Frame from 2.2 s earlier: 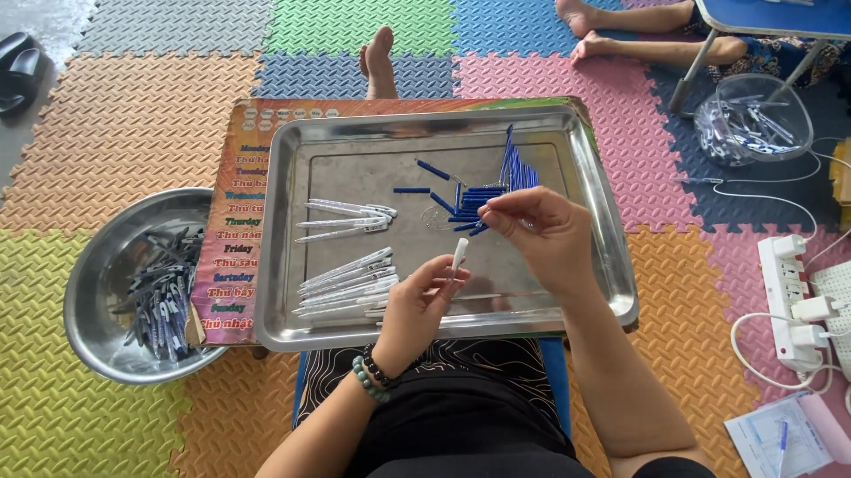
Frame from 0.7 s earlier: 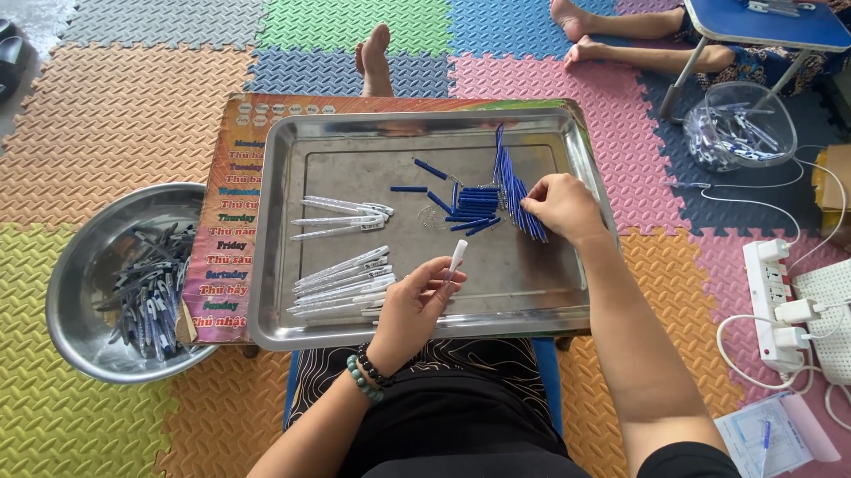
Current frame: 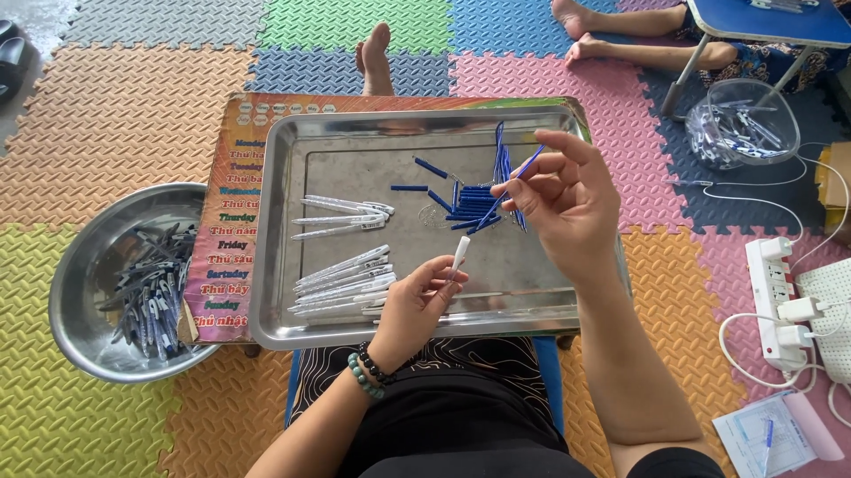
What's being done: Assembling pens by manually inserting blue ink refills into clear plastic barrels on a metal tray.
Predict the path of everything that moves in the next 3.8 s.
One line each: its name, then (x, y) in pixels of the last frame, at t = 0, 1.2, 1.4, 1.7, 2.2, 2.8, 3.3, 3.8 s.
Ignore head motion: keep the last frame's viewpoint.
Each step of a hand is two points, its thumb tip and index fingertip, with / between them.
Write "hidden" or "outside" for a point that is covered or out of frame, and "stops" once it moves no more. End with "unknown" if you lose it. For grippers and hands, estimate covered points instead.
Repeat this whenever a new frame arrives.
right hand: (513, 185)/(544, 132) (481, 215)/(484, 213) (484, 216)/(490, 215) (488, 210)/(491, 200) (489, 204)/(493, 201) (480, 215)/(478, 207) (486, 216)/(473, 206) (488, 222)/(474, 210)

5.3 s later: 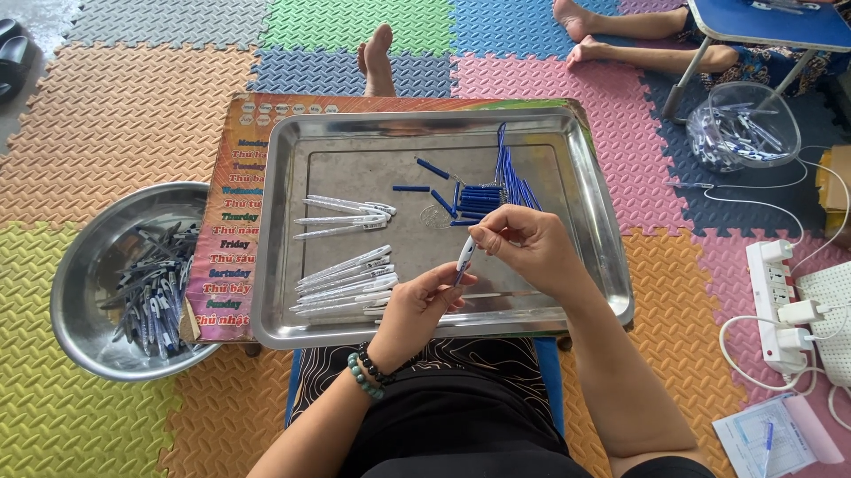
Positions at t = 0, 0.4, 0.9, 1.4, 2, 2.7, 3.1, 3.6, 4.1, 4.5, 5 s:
clear pen barrel with white top: (460, 271) (379, 239) (128, 253) hidden hidden hidden hidden hidden hidden hidden hidden
thin blue ink refill: hidden hidden hidden hidden hidden hidden hidden (543, 211) (503, 200) (480, 222) hidden
left hand: (456, 289)/(465, 260) (379, 274)/(372, 230) (140, 257)/(97, 241) (342, 274)/(348, 259) (460, 284)/(465, 255) stops
right hand: (480, 233)/(477, 235) (531, 191)/(532, 189) (507, 231)/(504, 227) (503, 226)/(497, 217) (487, 230)/(494, 216) (494, 232)/(490, 226) (537, 204)/(540, 201) (539, 216)/(534, 204) (502, 209)/(538, 150) (479, 234)/(489, 186) (476, 245)/(469, 234)

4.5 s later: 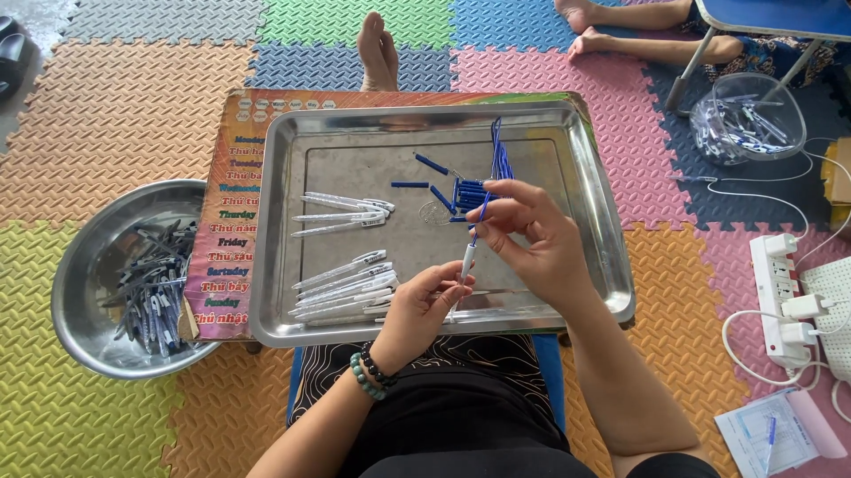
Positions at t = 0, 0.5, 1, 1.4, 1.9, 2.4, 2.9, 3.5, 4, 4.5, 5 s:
clear pen barrel with white top: (464, 275) (462, 274) (446, 266) (436, 262) (437, 262) (452, 267) (461, 274) stops
short blue pen plunger: (466, 220) (466, 220) (466, 220) (466, 220) (466, 220) (500, 206) (480, 219) (478, 223) (479, 229) (475, 232) hidden
left hand: (460, 290)/(467, 259) (459, 289)/(465, 257) (448, 277)/(451, 246) (435, 268)/(430, 233) (434, 269)/(426, 232) (450, 278)/(449, 241) (459, 286)/(462, 249) stops
right hand: (479, 233)/(488, 185) (476, 244)/(469, 232) (508, 200)/(507, 198) (511, 210)/(509, 207) (488, 220)/(489, 214) (500, 202)/(502, 181) (481, 214)/(482, 189) (483, 215)/(476, 199) (480, 227)/(481, 207) (479, 225)/(477, 222) (479, 231)/(475, 232)

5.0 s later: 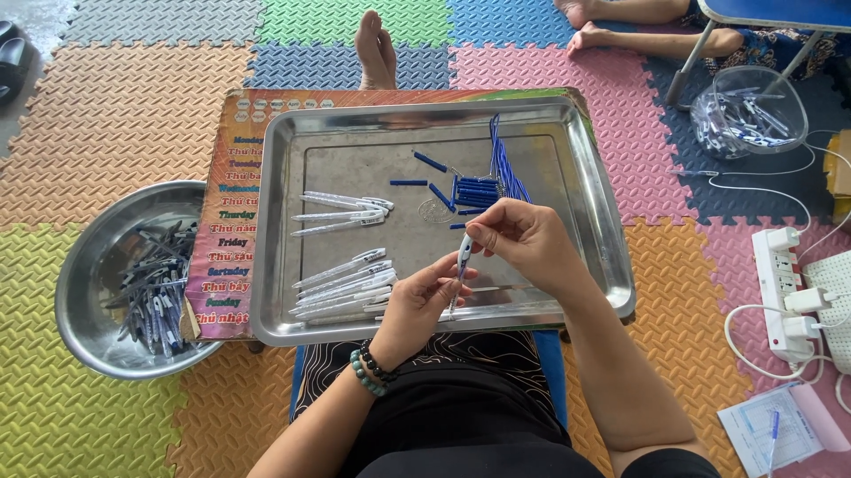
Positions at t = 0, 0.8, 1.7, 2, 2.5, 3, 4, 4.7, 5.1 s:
clear pen barrel with white top: (342, 267) (342, 267) (342, 267) (342, 267) (342, 267) (342, 267) (342, 267) (349, 264) (366, 238)
left hand: (457, 283)/(461, 245) (456, 285)/(463, 249) (459, 288)/(466, 253) (458, 287)/(467, 253) (457, 286)/(466, 251) (459, 284)/(465, 249) (178, 262)/(168, 242) (343, 269)/(349, 258) (363, 244)/(373, 227)
right hand: (476, 229)/(473, 230) (472, 232)/(482, 241) (480, 232)/(488, 237) (483, 225)/(488, 234) (482, 226)/(478, 236) (488, 221)/(472, 216) (522, 208)/(521, 204) (524, 214)/(529, 214) (514, 216)/(514, 199)

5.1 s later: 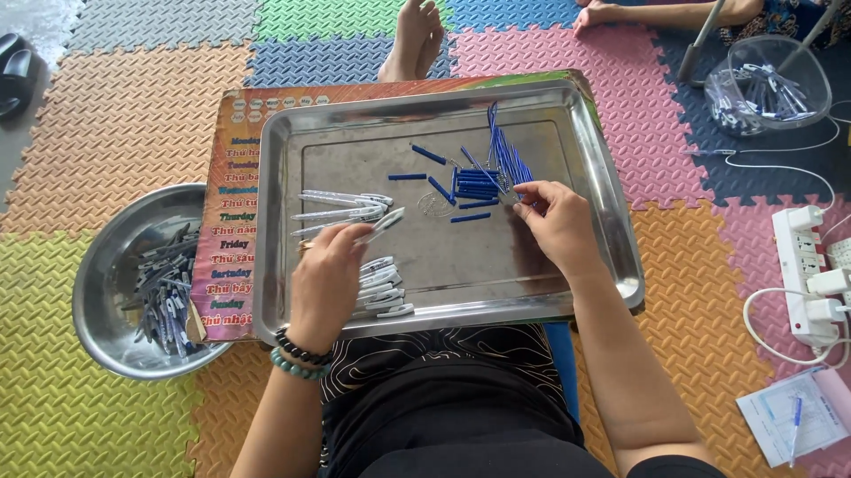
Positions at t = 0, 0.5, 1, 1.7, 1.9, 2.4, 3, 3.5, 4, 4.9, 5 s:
clear pen barrel with white top: (364, 238) (471, 264) (468, 264) (455, 257) (462, 259) (462, 262) (459, 261) (460, 259) (465, 263) stops
short blue pen plunger: (471, 218) (471, 218) (471, 218) (471, 218) (471, 218) (471, 218) (473, 222) (494, 226) (485, 218) (480, 224) (482, 224)
left hand: (362, 244)/(372, 226) (472, 272)/(473, 242) (470, 274)/(470, 246) (466, 273)/(458, 244) (472, 272)/(462, 243) (471, 277)/(462, 246) (466, 274)/(458, 247) (466, 275)/(460, 245) (471, 276)/(466, 246) stops
right hand: (516, 209)/(515, 192) (494, 212)/(499, 197) (490, 228)/(492, 220) (488, 164)/(475, 148) (486, 163)/(478, 145) (488, 183)/(487, 165) (487, 214)/(484, 212) (499, 200)/(502, 193) (493, 187)/(499, 185) (488, 212)/(485, 196) (490, 212)/(486, 197)

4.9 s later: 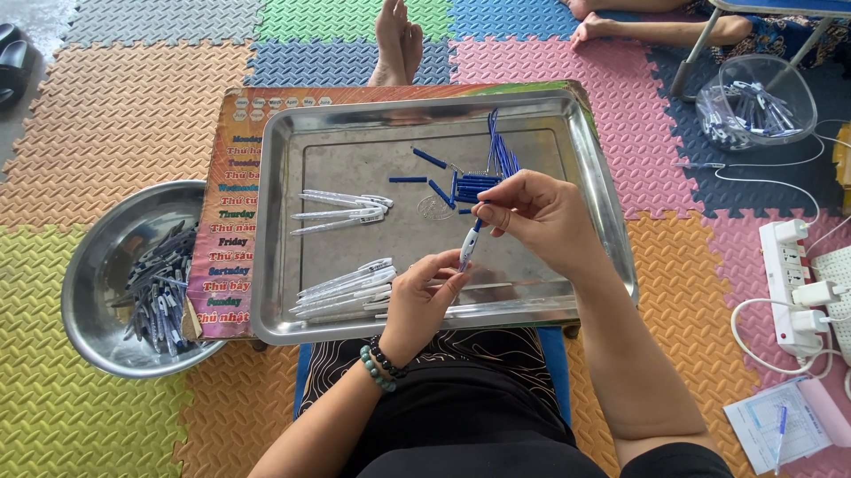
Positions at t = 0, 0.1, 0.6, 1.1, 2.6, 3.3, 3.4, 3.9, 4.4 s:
clear pen barrel with white top: (463, 264) (464, 264) (463, 263) (463, 262) (442, 252) (108, 253) hidden hidden hidden
clear pen barrel with white top: (339, 214) (339, 214) (339, 214) (339, 214) (339, 214) (339, 214) (339, 214) (341, 217) (449, 251)
short blue pen plunger: (479, 223) (480, 223) (475, 223) (475, 225) (453, 206) hidden hidden hidden hidden
left hand: (468, 276)/(466, 248) (468, 276)/(468, 249) (467, 273)/(467, 249) (465, 274)/(466, 249) (442, 267)/(446, 244) (108, 265)/(90, 249) (135, 232)/(105, 213) (341, 223)/(346, 210) (448, 258)/(454, 236)
right hand: (486, 211)/(484, 196) (488, 212)/(484, 197) (483, 214)/(477, 208) (484, 220)/(474, 217) (517, 172)/(519, 174) (443, 210)/(439, 213) (444, 208)/(442, 211) (466, 164)/(460, 155) (465, 176)/(470, 168)

